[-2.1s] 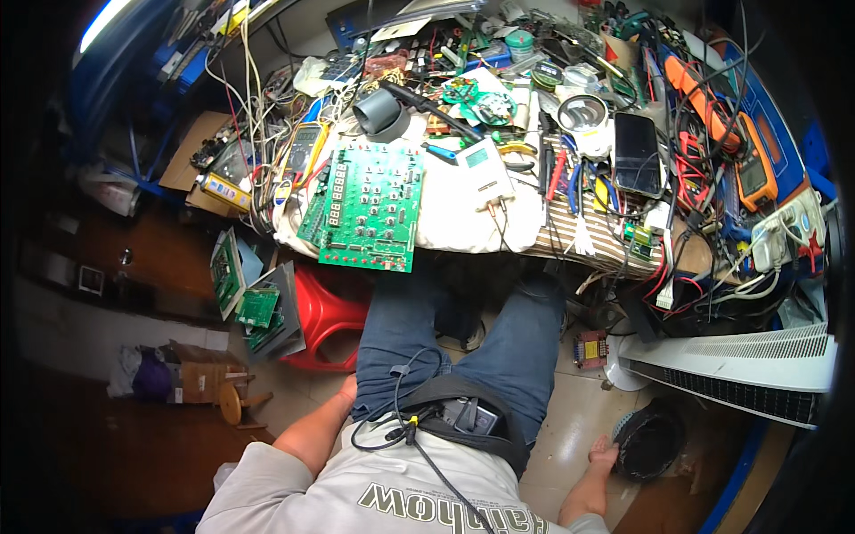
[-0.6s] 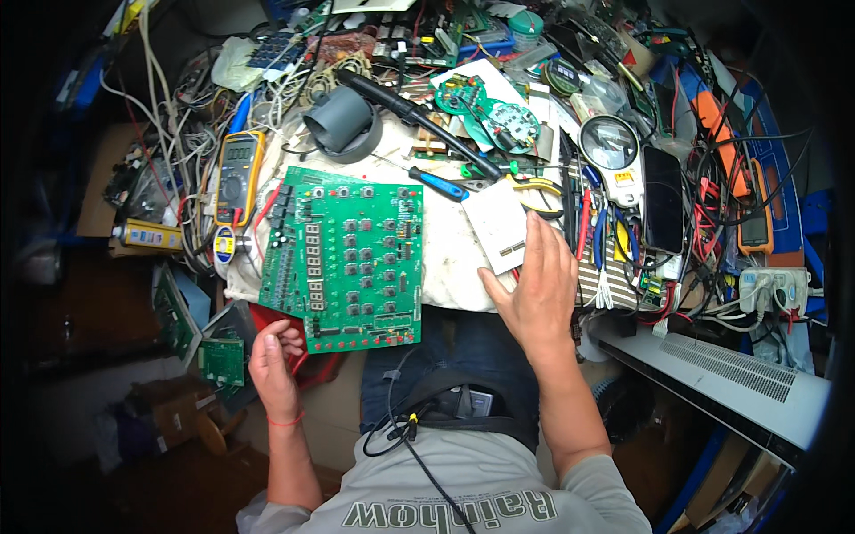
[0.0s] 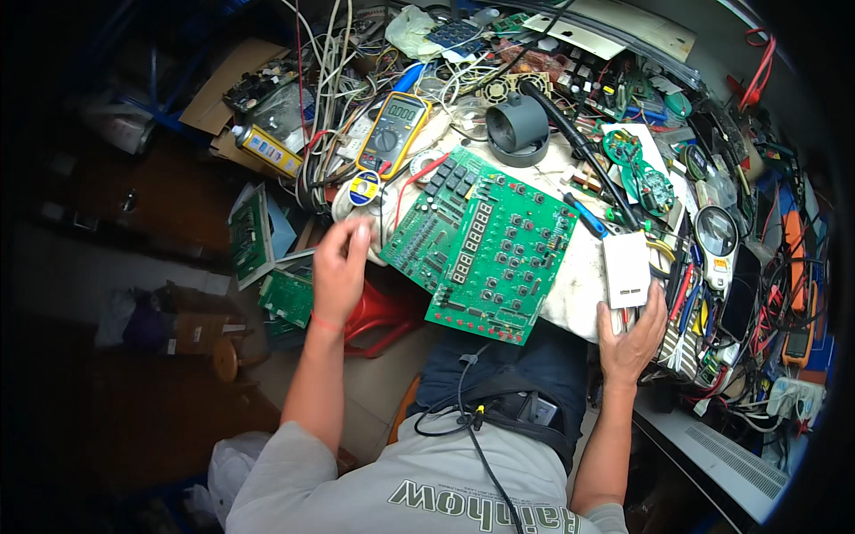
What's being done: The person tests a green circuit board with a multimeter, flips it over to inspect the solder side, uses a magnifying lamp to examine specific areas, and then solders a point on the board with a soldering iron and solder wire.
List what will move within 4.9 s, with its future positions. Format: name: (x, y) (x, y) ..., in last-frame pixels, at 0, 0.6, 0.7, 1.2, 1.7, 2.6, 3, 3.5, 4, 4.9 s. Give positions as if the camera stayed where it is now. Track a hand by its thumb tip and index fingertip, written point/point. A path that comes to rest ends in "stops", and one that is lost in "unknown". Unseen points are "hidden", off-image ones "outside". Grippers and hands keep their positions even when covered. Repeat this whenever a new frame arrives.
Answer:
red multimeter probe: (426, 170) (426, 170) (426, 170) (426, 170) (426, 170) (398, 134) (375, 204) (376, 202) (369, 212) (281, 207)
left hand: (364, 229)/(370, 223) (389, 140)/(374, 136) (388, 139)/(373, 136) (391, 141)/(380, 135) (412, 154)/(413, 144) (387, 156)/(378, 152) (368, 221)/(359, 222) (366, 222)/(360, 218) (360, 227)/(360, 226) (274, 233)/(278, 223)

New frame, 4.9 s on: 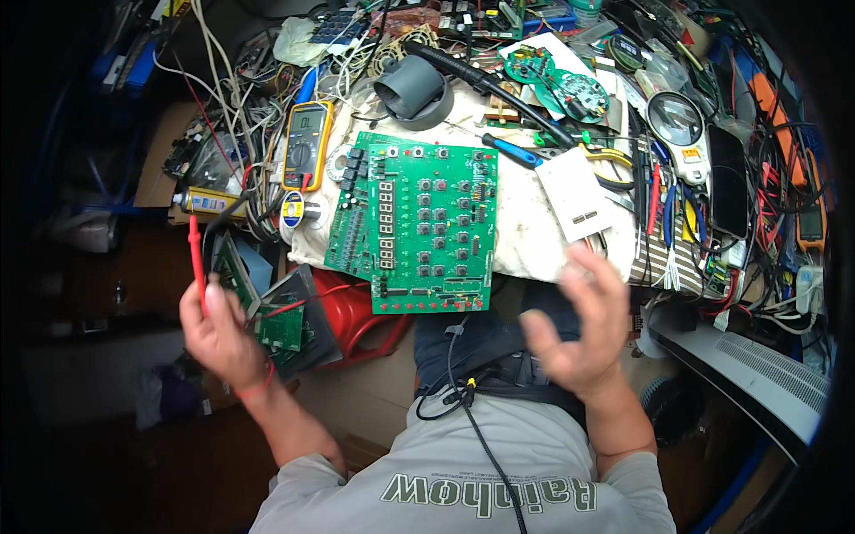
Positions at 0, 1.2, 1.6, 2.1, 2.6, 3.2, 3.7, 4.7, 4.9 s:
red multimeter probe: (198, 264) (279, 212) (407, 161) (472, 233) (450, 135) stops
black multimeter probe: hidden (527, 231) (523, 228) (528, 248) (517, 232) (519, 231) (524, 226) (534, 216) (536, 213)
left hand: (213, 284)/(216, 273) (327, 372)/(278, 240) (309, 192)/(366, 146) (500, 237)/(506, 221) (474, 142)/(472, 139) (488, 151)/(479, 151) (482, 151)/(472, 156) stops
right hand: (522, 315)/(560, 259) (507, 224)/(516, 208) (506, 215)/(517, 180) (500, 237)/(504, 211) (495, 222)/(504, 192) (498, 220)/(510, 191) unknown

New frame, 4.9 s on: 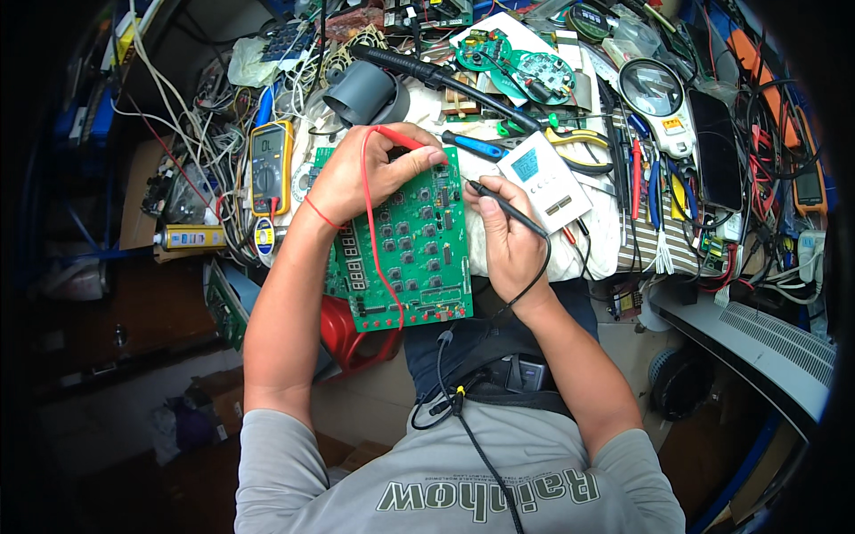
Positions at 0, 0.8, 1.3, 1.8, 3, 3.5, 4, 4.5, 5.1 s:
green circuit board with buttons and digit displays: (405, 239) (404, 238) (405, 239) (404, 239) (408, 241) (406, 237) (400, 241) (404, 245) (496, 243)
red multimeter probe: (407, 142) (409, 144) (411, 144) (411, 143) (421, 141) (413, 139) (269, 262) (332, 330) (454, 362)
black multimeter probe: (509, 210) (517, 190) (514, 193) (513, 193) (517, 193) (513, 195) (509, 248) (487, 230) hidden
left hand: (439, 156)/(435, 154) (441, 157)/(438, 153) (441, 158)/(437, 153) (440, 157)/(436, 155) (445, 159)/(440, 154) (443, 157)/(436, 155) (274, 243)/(279, 213) (359, 315)/(332, 297) (501, 362)/(474, 349)
right hand: (486, 198)/(482, 182) (489, 183)/(477, 184) (485, 187)/(475, 188) (484, 187)/(473, 186) (492, 187)/(480, 185) (488, 188)/(473, 187) (479, 237)/(473, 218) (469, 220)/(469, 208) (487, 232)/(479, 210)

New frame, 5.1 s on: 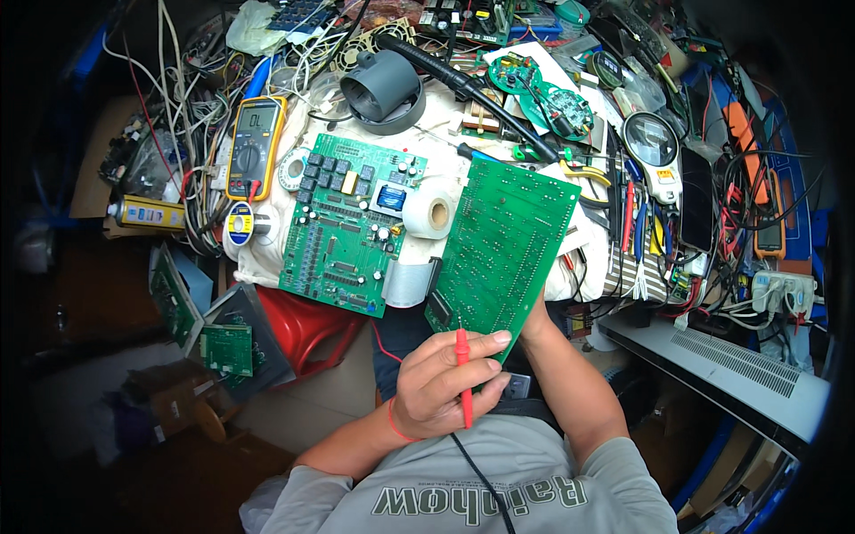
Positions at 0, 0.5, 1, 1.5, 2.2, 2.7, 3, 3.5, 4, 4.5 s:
green circuit board with buttons and digit displays: (500, 260) (514, 253) (518, 255) (522, 251) (519, 251) (521, 250) (520, 251) (514, 252) (505, 260) (400, 254)
red multimeter probe: (464, 375) (495, 359) (423, 206) (390, 131) (434, 164) (429, 184) (431, 182) (436, 181) (430, 216) hidden
black multimeter probe: hidden hidden hidden hidden hidden hidden hidden hidden (545, 323) (414, 315)
roll of whitish tape: (429, 215) (429, 215) (430, 201) (421, 122) (419, 136) stops
left hand: (504, 375)/(495, 362) (525, 377)/(511, 356) (450, 218)/(428, 195) (424, 126)/(392, 109) (449, 169)/(436, 153) (444, 188)/(436, 177) (448, 190)/(439, 177) (452, 181)/(442, 170) (449, 209)/(439, 201) (395, 220)/(409, 203)
right hand: (485, 248)/(477, 225) (561, 265)/(544, 231) (565, 256)/(553, 222) (574, 256)/(559, 221) (576, 253)/(560, 220) (573, 257)/(560, 219) (572, 256)/(558, 218) (570, 257)/(556, 222) (508, 292)/(525, 236) (372, 337)/(408, 242)

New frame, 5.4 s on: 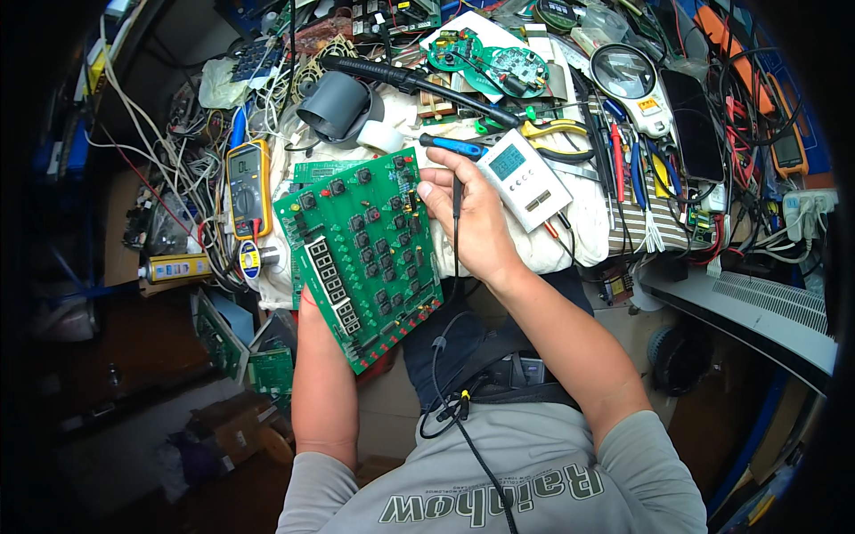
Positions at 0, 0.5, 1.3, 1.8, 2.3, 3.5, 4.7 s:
green circuit board with buttons and digit displays: (366, 256) (372, 253) (366, 246) (364, 247) (363, 249) (415, 258) (497, 214)
red multimeter probe: hidden (277, 304) (276, 287) (277, 285) (275, 293) (355, 335) (553, 221)
black multimeter probe: (457, 194) (458, 196) (467, 205) (469, 203) (469, 203) (474, 195) hidden
left hand: (331, 218)/(359, 190) (302, 296)/(281, 285) (295, 264)/(281, 266) (297, 262)/(282, 264) (299, 272)/(280, 271) (414, 318)/(365, 319) (561, 245)/(552, 239)
right hand: (422, 185)/(429, 153) (417, 189)/(426, 154) (425, 197)/(428, 162) (427, 198)/(431, 164) (430, 198)/(433, 164) (442, 180)/(439, 160) (507, 164)/(451, 161)

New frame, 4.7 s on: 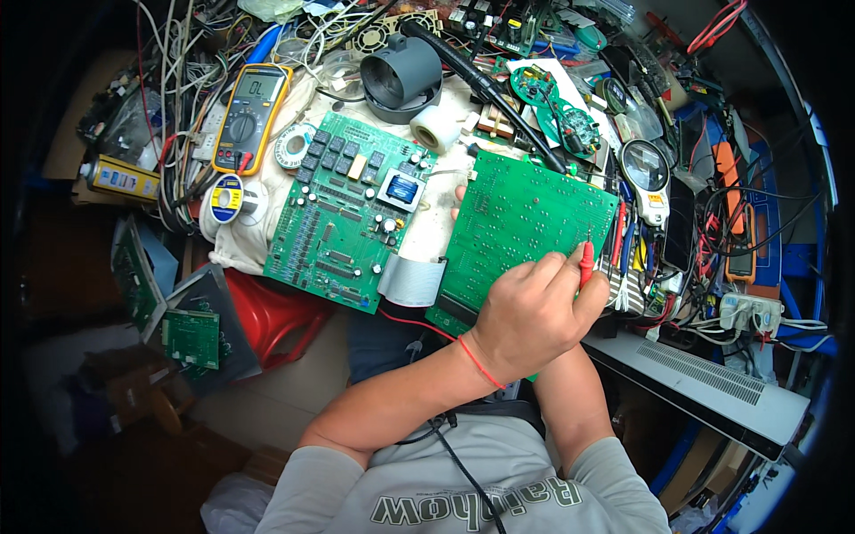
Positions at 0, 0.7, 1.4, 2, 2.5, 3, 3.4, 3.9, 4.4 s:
green circuit board with buttons and digit displays: (525, 243) (526, 248) (525, 248) (391, 234) (389, 235) (393, 230) (393, 236) (395, 236) (507, 237)
red multimeter probe: (585, 267) (590, 268) (547, 295) (274, 240) (271, 237) (273, 250) (276, 267) (280, 271) (490, 325)
left hand: (584, 287)/(583, 281) (586, 285)/(586, 279) (558, 301)/(552, 301) (309, 218)/(289, 215) (303, 216)/(286, 210) (305, 225)/(284, 224) (314, 239)/(289, 239) (321, 242)/(293, 243) (529, 319)/(512, 314)
right hand: (554, 206)/(496, 180) (545, 208)/(496, 182) (527, 206)/(489, 181) (493, 203)/(494, 172) (488, 205)/(487, 175) (487, 204)/(485, 175) (480, 204)/(485, 173) (485, 202)/(484, 175) (496, 199)/(479, 175)

